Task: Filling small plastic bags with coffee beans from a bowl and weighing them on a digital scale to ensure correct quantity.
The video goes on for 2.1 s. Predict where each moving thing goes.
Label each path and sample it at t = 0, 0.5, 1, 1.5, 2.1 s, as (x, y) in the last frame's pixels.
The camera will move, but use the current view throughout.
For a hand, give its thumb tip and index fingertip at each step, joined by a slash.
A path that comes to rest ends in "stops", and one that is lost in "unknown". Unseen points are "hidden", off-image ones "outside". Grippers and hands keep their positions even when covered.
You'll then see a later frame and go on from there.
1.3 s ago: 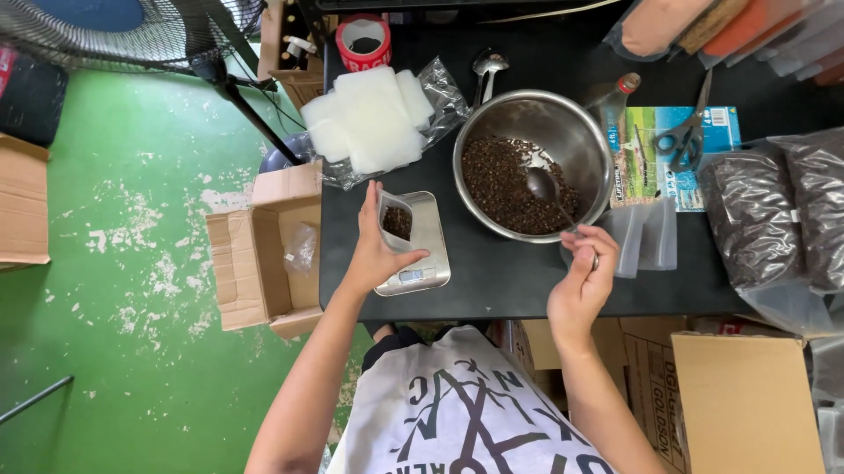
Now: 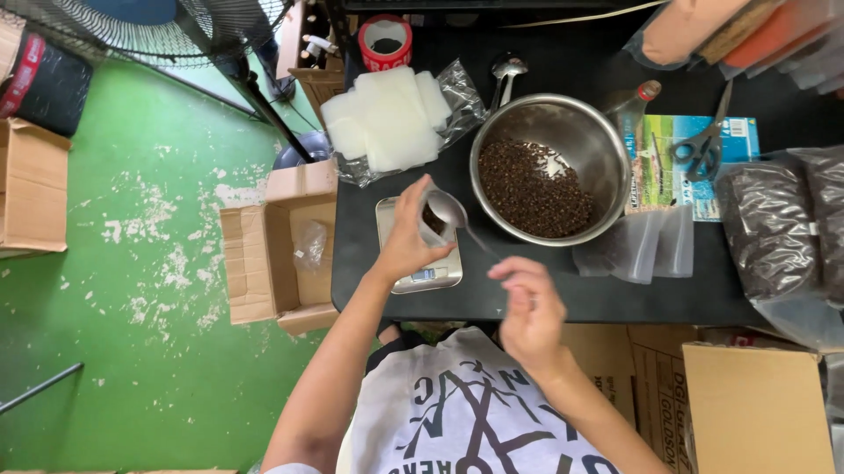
metal spoon: (470, 233) (512, 248) (523, 245) (517, 221) (538, 211)
small clear plastic bag with coffee beans: (433, 221) (471, 222) (467, 221) (420, 215) (417, 217)
left hand: (458, 250)/(429, 175) (472, 253)/(472, 183) (472, 251)/(462, 180) (452, 243)/(401, 176) (434, 262)/(373, 195)
right hand: (518, 285)/(503, 289) (565, 282)/(543, 286) (590, 288)/(575, 289) (574, 272)/(566, 271) (545, 254)/(541, 253)

